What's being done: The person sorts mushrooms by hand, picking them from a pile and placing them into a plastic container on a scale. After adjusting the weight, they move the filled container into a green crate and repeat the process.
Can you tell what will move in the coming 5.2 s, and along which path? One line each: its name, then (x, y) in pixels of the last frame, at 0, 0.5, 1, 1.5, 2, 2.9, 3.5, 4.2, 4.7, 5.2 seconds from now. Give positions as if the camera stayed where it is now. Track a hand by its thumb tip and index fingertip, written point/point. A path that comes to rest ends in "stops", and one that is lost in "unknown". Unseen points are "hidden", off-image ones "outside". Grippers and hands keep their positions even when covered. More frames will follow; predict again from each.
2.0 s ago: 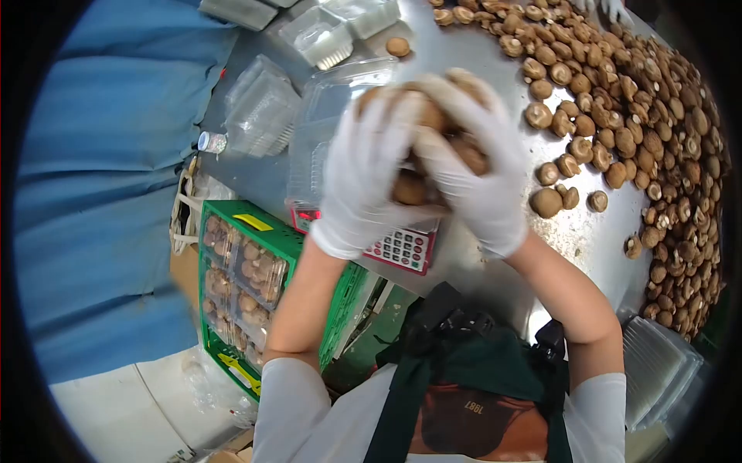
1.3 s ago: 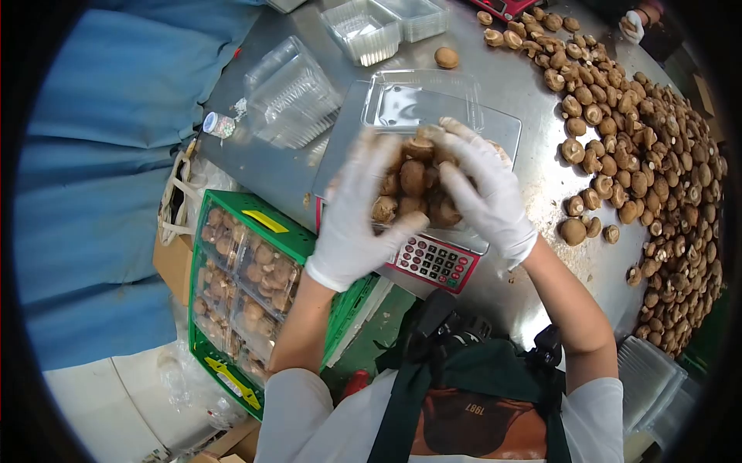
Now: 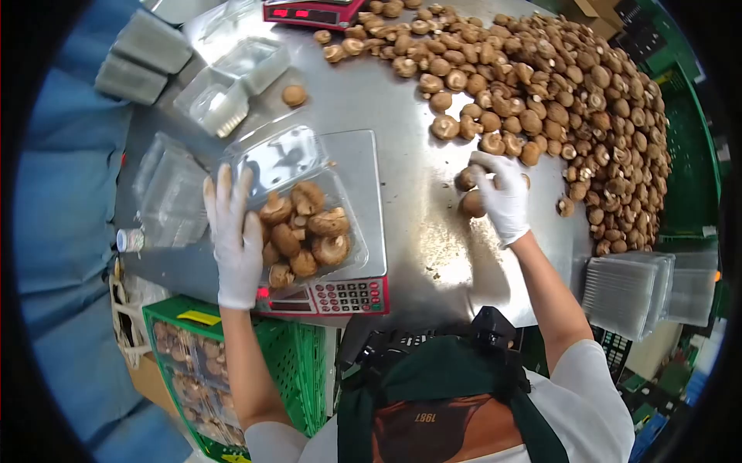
clear plastic clamshell container: (299, 208) (318, 216) (308, 209) (298, 226) (302, 244) (311, 241) (278, 251) (246, 327) (256, 448) (261, 439)
clear plastic clamshell container: hidden hidden hidden hidden hidden hidden hidden hidden (177, 184) (183, 163)
handful of brown mushrooms: (301, 234) (316, 241) (318, 236) (290, 250) (303, 246) (309, 243) (278, 251) (246, 325) (256, 449) (261, 438)
small brown mushroom: (523, 182) (523, 183) (502, 162) (306, 236) hidden hidden hidden hidden hidden hidden
left hand: (260, 216)/(246, 174) (304, 256)/(301, 205) (310, 258)/(280, 201) (229, 205)/(204, 193) (282, 304)/(258, 280) (295, 317)/(265, 291) (147, 297)/(132, 280) (240, 341)/(231, 330) outside/(257, 462) (253, 446)/(253, 449)
right hand: (476, 171)/(475, 157) (531, 185)/(530, 165) (495, 174)/(500, 147) (324, 265)/(305, 242) (382, 241)/(375, 224) (385, 245)/(378, 224) (456, 181)/(448, 178) (285, 260)/(276, 243) (184, 193)/(178, 187) (189, 168)/(190, 169)

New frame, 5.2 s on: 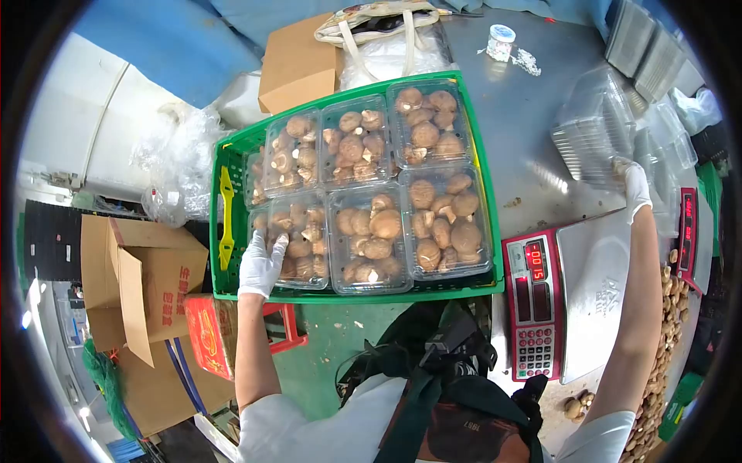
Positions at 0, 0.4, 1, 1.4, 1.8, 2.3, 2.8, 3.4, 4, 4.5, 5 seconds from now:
clear plastic clamshell container: (292, 243) (292, 241) (394, 199) hidden hidden hidden hidden hidden hidden hidden hidden
clear plastic clamshell container: (596, 130) (585, 136) (615, 215) (617, 306) (611, 313) stops
handful of brown mushrooms: (294, 243) (295, 241) (394, 199) hidden hidden hidden hidden hidden hidden hidden hidden
left hand: (283, 238)/(270, 230) (286, 225)/(267, 204) (454, 195)/(468, 157) (561, 343)/(582, 335) (639, 408)/(657, 401) unknown
right hand: (613, 159)/(609, 157) (596, 156)/(593, 156) (625, 289)/(634, 274) (577, 396)/(599, 386) (603, 459)/outside unknown

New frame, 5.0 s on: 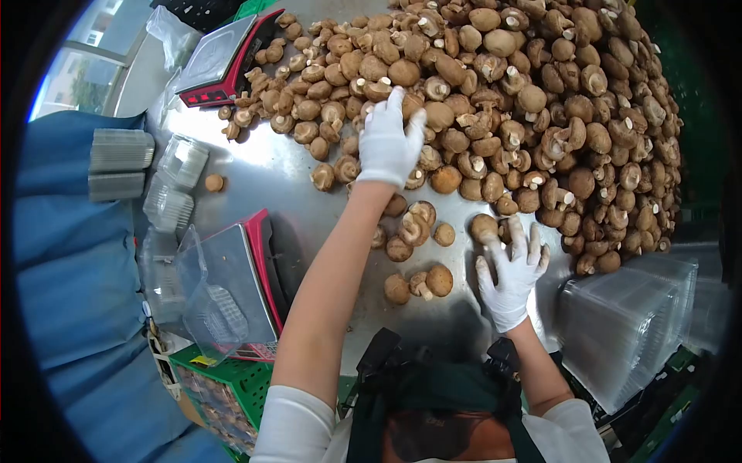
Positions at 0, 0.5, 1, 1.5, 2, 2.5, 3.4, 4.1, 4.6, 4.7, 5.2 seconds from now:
left hand: (415, 123)/(399, 90) (470, 252)/(479, 209) (422, 314)/(433, 284) (416, 254)/(414, 219) (379, 268)/(365, 239) (404, 261)/(410, 239) (410, 255)/(413, 239) (426, 240)/(435, 210) (408, 335)/(416, 311) (401, 332)/(403, 309) (385, 247)/(397, 216)
right hand: (481, 261)/(488, 237) (480, 252)/(499, 206) (530, 383)/(533, 363) (468, 251)/(464, 222) (477, 241)/(472, 215) (524, 357)/(529, 331) (435, 265)/(437, 236) (468, 254)/(477, 224) (425, 331)/(427, 305) (425, 342)/(425, 317) (441, 326)/(447, 300)

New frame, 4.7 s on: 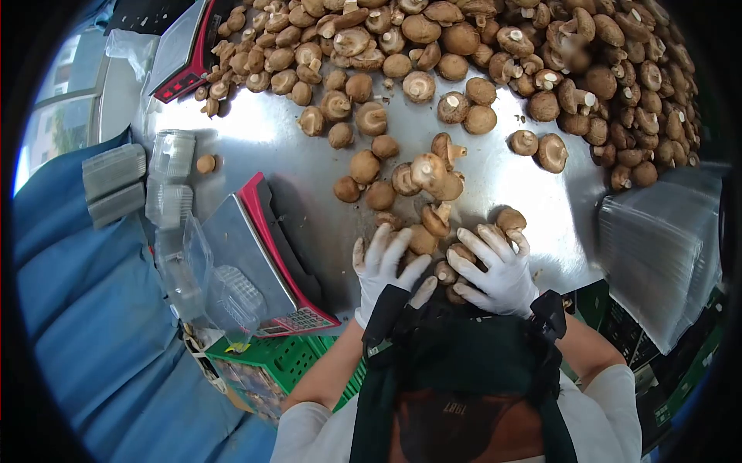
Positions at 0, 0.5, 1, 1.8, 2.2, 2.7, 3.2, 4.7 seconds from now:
brown shiitake mushroom: hidden (441, 185) (441, 185) (441, 185) (441, 185) (441, 211) (441, 216) (409, 200)
left hand: (429, 276)/(427, 249) (392, 179)/(397, 137) (381, 240)/(388, 223) (372, 207)/(376, 179) (407, 221)/(405, 192) (444, 229)/(444, 181) (449, 234)/(444, 188) (411, 214)/(397, 166)
right hand: (459, 284)/(454, 254) (474, 263)/(475, 231) (444, 236)/(444, 212) (524, 128)/(506, 106) (477, 200)/(472, 182) (458, 229)/(460, 210) (477, 224)/(481, 217) (562, 278)/(563, 272)

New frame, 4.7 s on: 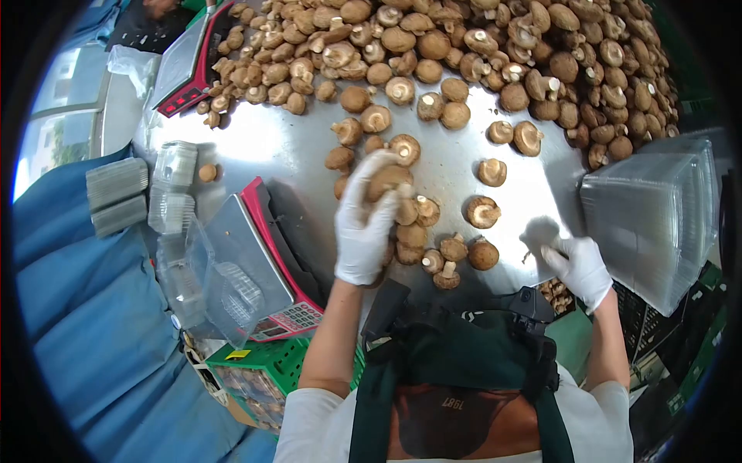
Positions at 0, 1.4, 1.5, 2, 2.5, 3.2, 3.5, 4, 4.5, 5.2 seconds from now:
clear plastic clamshell container: (228, 287) (228, 287) (228, 287) (228, 287) (228, 287) (228, 287) (228, 287) (227, 268) (231, 258) (211, 270)
handful of brown mushrooms: (435, 237) (416, 228) (414, 219) (411, 226) (389, 222) (230, 304) (239, 293) (254, 274) (254, 274) (229, 285)
left hand: (393, 196)/(379, 154) (423, 263)/(382, 200) (422, 253)/(384, 193) (422, 254)/(392, 207) (397, 258)/(358, 210) (235, 327)/(206, 313) (226, 333)/(215, 324) (200, 314)/(188, 305) (224, 297)/(207, 281) (234, 300)/(191, 285)
right hand: (550, 257)/(551, 251) (420, 253)/(430, 189) (417, 243)/(425, 180) (413, 244)/(416, 189) (388, 237)/(388, 181) (218, 330)/(198, 308) (223, 312)/(202, 298) (398, 254)/(378, 224) (331, 269)/(309, 241) (221, 268)/(201, 256)

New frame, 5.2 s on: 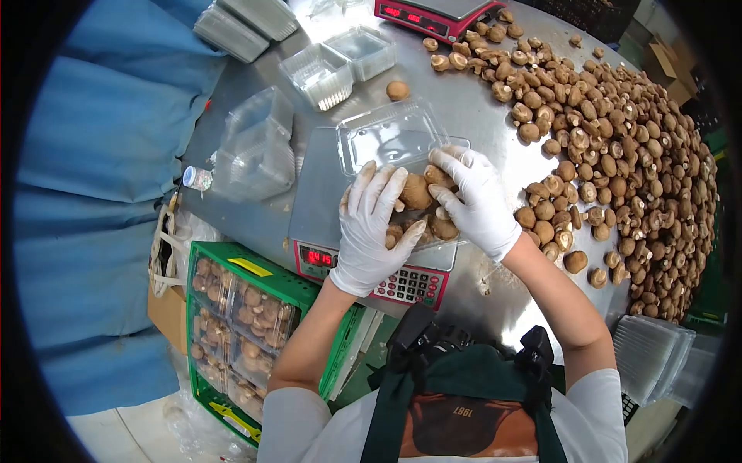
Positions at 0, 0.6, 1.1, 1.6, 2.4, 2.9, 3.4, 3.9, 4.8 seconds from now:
clear plastic clamshell container: (400, 174) (404, 186) (404, 186) (408, 185) (401, 198) (407, 199) (395, 191) (400, 202) (234, 427)
clear plastic clamshell container: hidden hidden hidden hidden hidden hidden (666, 366) (673, 381) (334, 222)
handful of brown mushrooms: (415, 206) (406, 214) (406, 214) (406, 214) (406, 214) (411, 205) (408, 198) (414, 207) (235, 427)
left hand: (419, 225)/(402, 168) (375, 205)/(349, 162) (201, 192)/(196, 178) (322, 146)/(327, 137) (334, 228)/(316, 210) (394, 173)/(384, 138) (368, 159)/(364, 151) (370, 172)/(370, 161) (224, 439)/(226, 437)
right hand: (441, 186)/(434, 157) (448, 171)/(447, 157) (589, 217)/(582, 206) (544, 225)/(534, 216) (497, 219)/(492, 191) (655, 365)/(660, 354) (654, 382)/(655, 379) unknown

